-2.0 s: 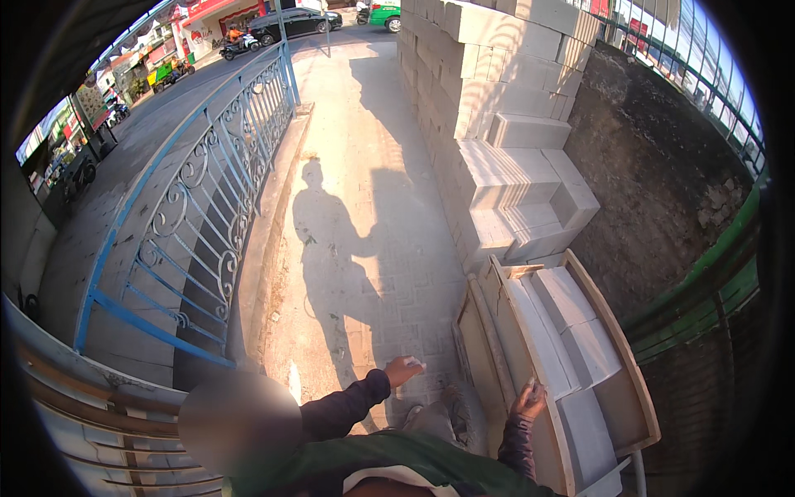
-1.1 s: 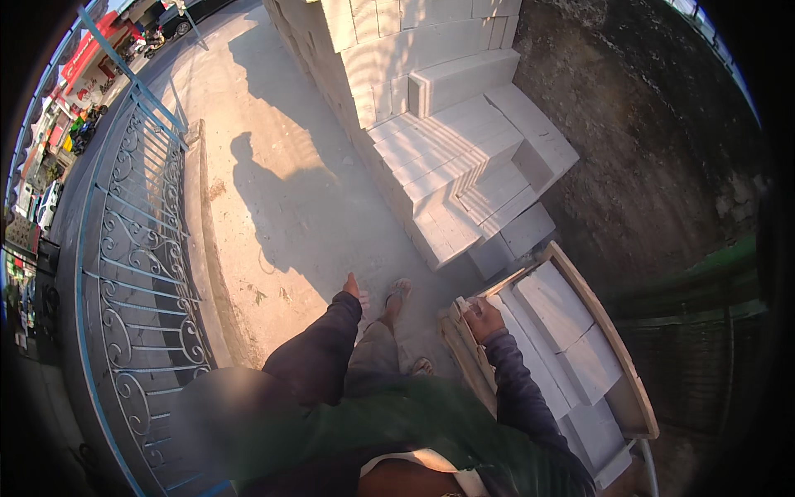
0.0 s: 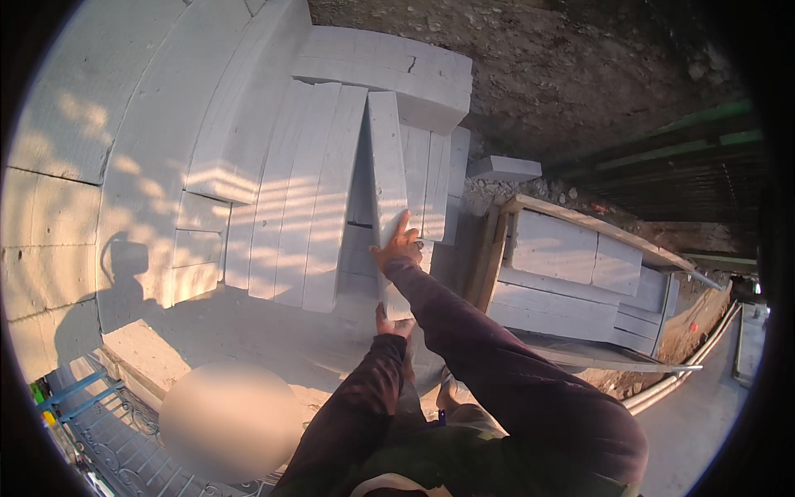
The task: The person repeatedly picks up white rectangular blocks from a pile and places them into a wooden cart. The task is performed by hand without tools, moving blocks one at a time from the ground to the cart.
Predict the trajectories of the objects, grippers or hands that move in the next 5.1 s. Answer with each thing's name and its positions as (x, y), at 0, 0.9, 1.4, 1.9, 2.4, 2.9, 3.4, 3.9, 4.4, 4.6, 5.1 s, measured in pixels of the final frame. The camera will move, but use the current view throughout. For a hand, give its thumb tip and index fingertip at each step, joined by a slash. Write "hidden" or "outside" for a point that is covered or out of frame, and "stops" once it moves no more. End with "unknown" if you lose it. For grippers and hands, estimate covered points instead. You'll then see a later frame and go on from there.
white rectangular block: (390, 199) (582, 430) (656, 472) (690, 434) (699, 401) (703, 374) (693, 359) (658, 337) (657, 334) (651, 331) (637, 321)
left hand: (377, 300)/(389, 293) (504, 393)/(511, 384) (631, 433)/(623, 431) (668, 416)/(664, 420) (684, 378)/(679, 379) (685, 365)/(681, 364) (685, 359)/(676, 359) (644, 375)/(640, 373) (591, 419)/(585, 416) (571, 434)/(568, 433) (554, 429)/(550, 427)
right hand: (369, 250)/(409, 212) (562, 442)/(575, 404) (628, 480)/(649, 458) (670, 455)/(686, 436) (700, 397)/(704, 376) (708, 354)/(700, 339) (696, 331)/(686, 323) (665, 318)/(658, 311) (680, 309)/(667, 314) (678, 305)/(665, 306) (676, 295)/(669, 296)

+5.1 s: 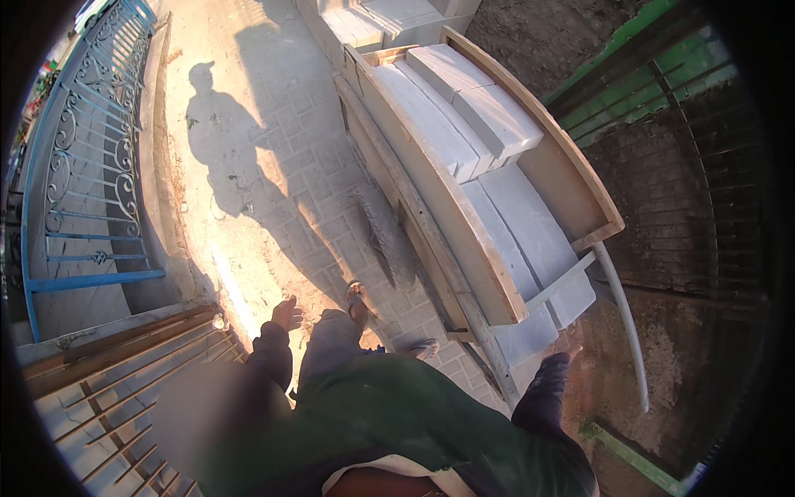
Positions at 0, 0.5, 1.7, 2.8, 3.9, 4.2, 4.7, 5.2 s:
white rectangular block: outside outside outside outside (372, 14) outside outside (401, 13)
left hand: (292, 295)/(294, 304) (283, 243)/(287, 247) outside outside (304, 18)/(316, 24) (312, 21)/(319, 28) (304, 4)/(312, 12) (296, 5)/(302, 17)
right hand: (580, 339)/(567, 344) (489, 192)/(495, 196) (355, 32)/(367, 35) (384, 31)/(403, 40) (357, 22)/(370, 34) outside outside outside/(407, 24)

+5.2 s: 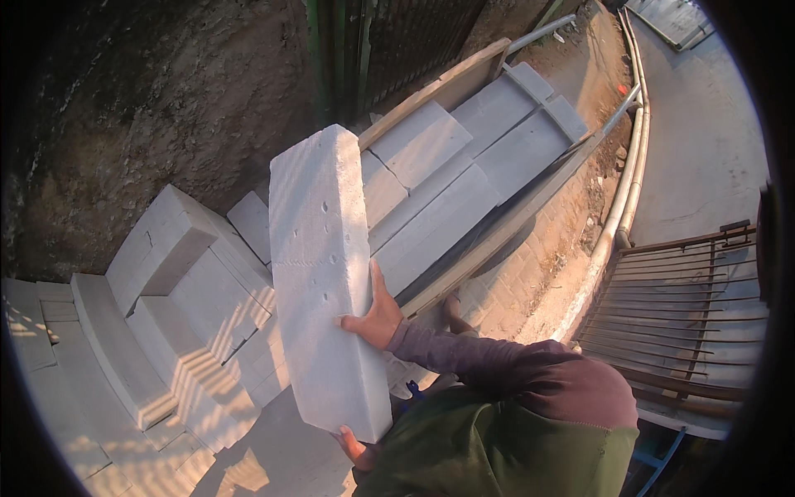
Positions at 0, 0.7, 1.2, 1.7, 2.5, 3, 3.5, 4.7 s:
white rectangular block: (325, 280) (517, 121) (524, 120) (531, 130) (526, 142) (529, 146) stops
white rectangular block: (193, 367) (193, 367) (193, 367) (193, 367) (193, 367) (193, 367) (193, 367) (240, 350)
left hand: (339, 429)/(333, 413) (505, 144)/(474, 138) (503, 147)/(470, 134) (509, 172)/(491, 180) (542, 204)/(521, 188) (550, 202)/(530, 183) (285, 434)/(296, 425) (309, 420)/(307, 405)
right hand: (341, 319)/(377, 262) (549, 114)/(554, 123) (560, 127)/(581, 123) (574, 129)/(586, 127) (564, 88)/(575, 92) (542, 97)/(552, 90) (381, 300)/(370, 287) (211, 350)/(213, 308)

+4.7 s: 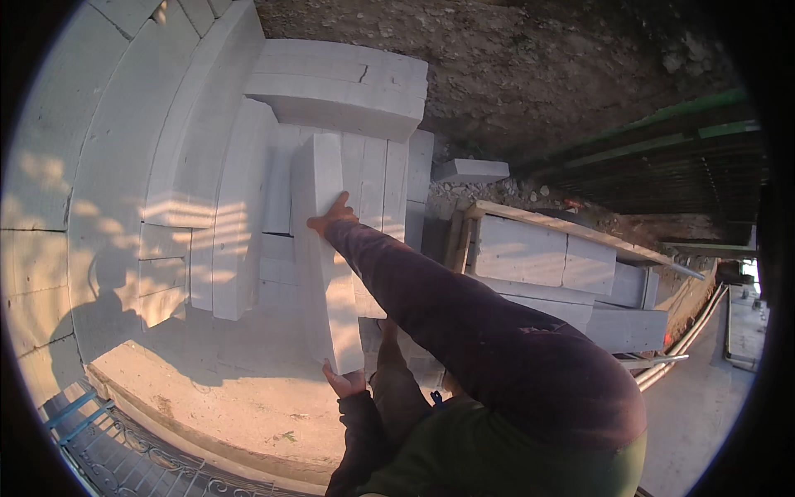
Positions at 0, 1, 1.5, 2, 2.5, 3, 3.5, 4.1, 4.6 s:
white rectangular block: (625, 331) (625, 331) (625, 331) (625, 331) (625, 331) (648, 337) (636, 340) (619, 333) (619, 333)
white rectangular block: (328, 248) (632, 322) (661, 303) (645, 292) (643, 293) (636, 295) (636, 295) (630, 295) (629, 289)
left hand: (325, 363)/(333, 348) (581, 338)/(576, 326) (616, 284)/(609, 279) (620, 306)/(614, 289) (606, 319)/(612, 298) (601, 325)/(603, 303) (599, 325)/(603, 303) (597, 281)/(598, 261) (591, 277)/(592, 258)
right hand: (310, 224)/(350, 194) (656, 333)/(650, 339) (674, 308)/(676, 326) (652, 291)/(653, 311) (650, 296)/(656, 305) (657, 322)/(655, 329) (657, 324)/(652, 332) (674, 295)/(666, 304) (666, 295)/(661, 293)

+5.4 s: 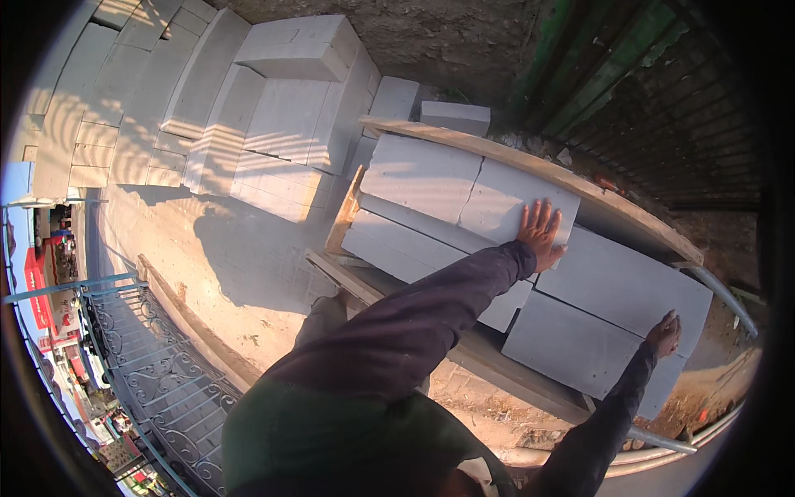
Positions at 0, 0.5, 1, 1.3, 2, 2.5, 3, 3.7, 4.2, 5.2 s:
white rectangular block: (627, 288) (643, 295) stops
white rectangular block: (229, 130) (229, 130) (229, 130) (228, 136) (254, 143) (246, 182) (379, 250) (450, 276) (459, 267) (465, 266)
left hand: (563, 247)/(555, 211) (259, 196)/(259, 197) (213, 180)/(201, 184) (199, 198)/(211, 192) (243, 215)/(252, 206) (207, 262)/(215, 261) (254, 228)/(276, 223) (347, 212)/(362, 217) (358, 226)/(356, 221) (179, 127)/(189, 144)
right hand: (670, 311)/(673, 315) (437, 172)/(451, 175) (334, 78)/(352, 77) (302, 137)/(317, 134) (235, 125)/(265, 103) (245, 165)/(288, 152) (417, 272)/(462, 313) (552, 317)/(565, 340) (550, 312)/(563, 314) (386, 199)/(398, 205)

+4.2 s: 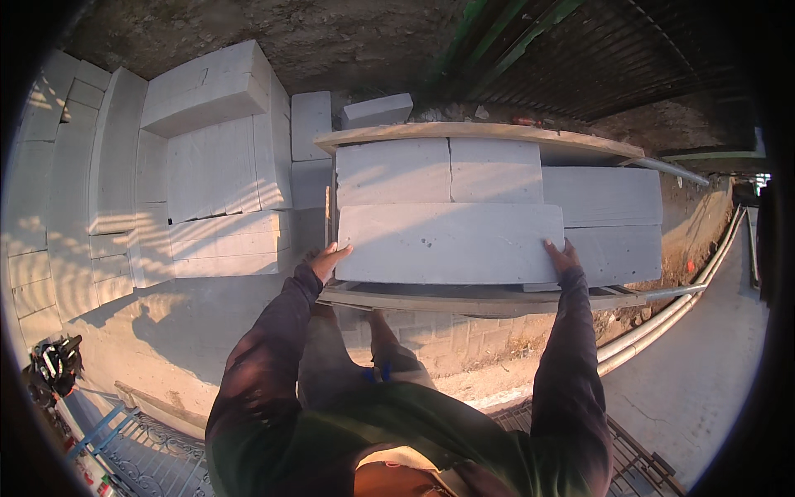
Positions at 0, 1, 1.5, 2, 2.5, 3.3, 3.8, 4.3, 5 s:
left hand: (348, 247)/(334, 245) (105, 224)/(121, 240) (81, 214)/(99, 239) (166, 136)/(181, 147) (195, 133)/(208, 140) (197, 143)/(209, 144) (202, 152)/(213, 149) (203, 161)/(215, 157) (110, 197)/(118, 208)
right hand: (546, 241)/(552, 239) (367, 209)/(380, 210) (381, 225)/(393, 233) (341, 279)/(363, 303) (345, 265)/(362, 287) (342, 260)/(363, 281) (348, 263)/(359, 282) (348, 265)/(360, 286) (379, 275)/(381, 293)

